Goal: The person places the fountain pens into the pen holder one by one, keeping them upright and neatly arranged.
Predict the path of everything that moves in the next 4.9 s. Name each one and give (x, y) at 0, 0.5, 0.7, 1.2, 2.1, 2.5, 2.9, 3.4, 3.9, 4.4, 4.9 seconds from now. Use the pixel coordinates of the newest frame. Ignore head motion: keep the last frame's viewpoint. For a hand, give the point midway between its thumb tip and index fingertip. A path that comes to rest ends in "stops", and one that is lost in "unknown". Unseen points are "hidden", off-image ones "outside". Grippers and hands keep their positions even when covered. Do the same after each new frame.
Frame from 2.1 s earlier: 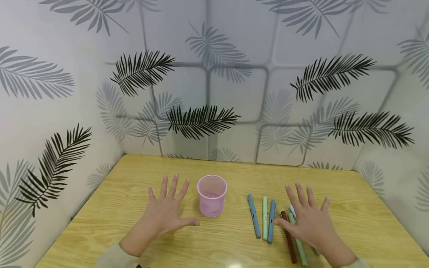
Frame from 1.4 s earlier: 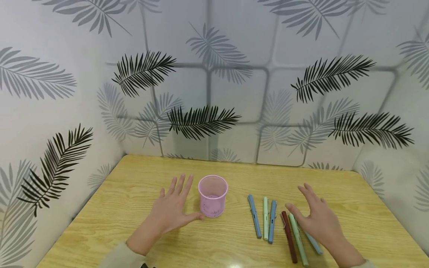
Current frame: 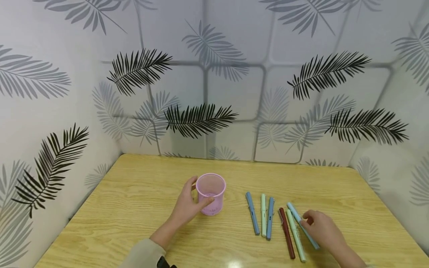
light blue fountain pen: (303, 226) (302, 225) (303, 225) (304, 224) (298, 207) (288, 197) (281, 191) (271, 187) (260, 180) (246, 174) (235, 169)
right hand: (295, 214) (294, 216) (294, 216) (295, 215) (290, 197) (282, 189) (276, 185) (267, 181) (257, 175) (244, 169) (234, 165)

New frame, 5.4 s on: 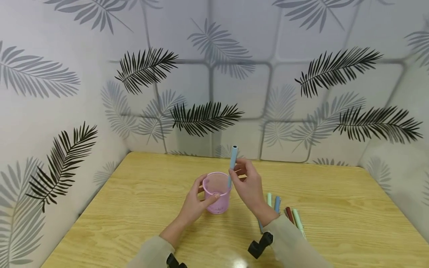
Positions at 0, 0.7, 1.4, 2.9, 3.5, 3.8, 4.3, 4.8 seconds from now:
light blue fountain pen: (231, 167) (214, 188) stops
right hand: (231, 164) (233, 173) (242, 176) (268, 186) (275, 191) (279, 194) (288, 199) (294, 210)

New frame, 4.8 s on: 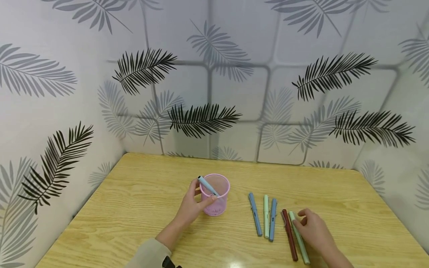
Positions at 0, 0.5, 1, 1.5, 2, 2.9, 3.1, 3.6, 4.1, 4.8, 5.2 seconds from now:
pale green fountain pen: (299, 237) (301, 237) (304, 241) (304, 234) (302, 226) (286, 213) (279, 205) (267, 195) (254, 187) (239, 171) (233, 168)
right hand: (290, 212) (290, 216) (290, 219) (292, 211) (290, 204) (278, 191) (274, 186) (264, 178) (252, 171) (241, 159) (236, 156)

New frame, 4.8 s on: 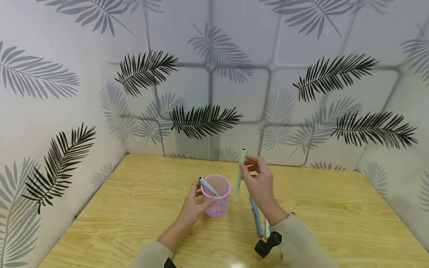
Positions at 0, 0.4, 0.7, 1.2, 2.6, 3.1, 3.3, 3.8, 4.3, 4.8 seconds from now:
pale green fountain pen: (240, 172) (234, 168) (231, 169) (220, 189) stops
right hand: (242, 159) (237, 156) (234, 158) (236, 166) (250, 180) (255, 184) (258, 185) (265, 190) (274, 195) (284, 205)

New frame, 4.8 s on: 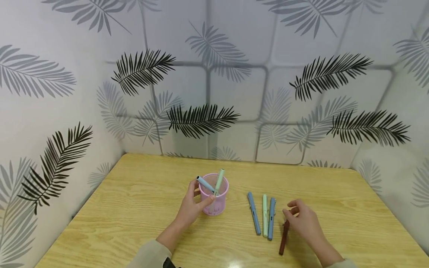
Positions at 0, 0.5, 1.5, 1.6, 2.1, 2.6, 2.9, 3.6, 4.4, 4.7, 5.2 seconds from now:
dark red fountain pen: (285, 234) (286, 233) (290, 234) (290, 234) (291, 232) (290, 228) (289, 225) (283, 220) (271, 211) (265, 208) (256, 202)
right hand: (281, 202) (282, 210) (283, 214) (282, 214) (282, 211) (281, 206) (281, 204) (276, 199) (265, 190) (260, 188) (253, 184)

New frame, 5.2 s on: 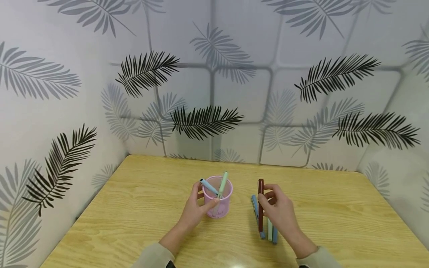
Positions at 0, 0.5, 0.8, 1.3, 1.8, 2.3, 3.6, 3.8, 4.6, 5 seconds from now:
dark red fountain pen: (261, 205) (250, 191) (244, 180) (236, 171) (233, 179) (224, 191) stops
right hand: (257, 186) (249, 175) (245, 167) (238, 161) (235, 167) (237, 173) (260, 179) (264, 181) (274, 190) (276, 198)

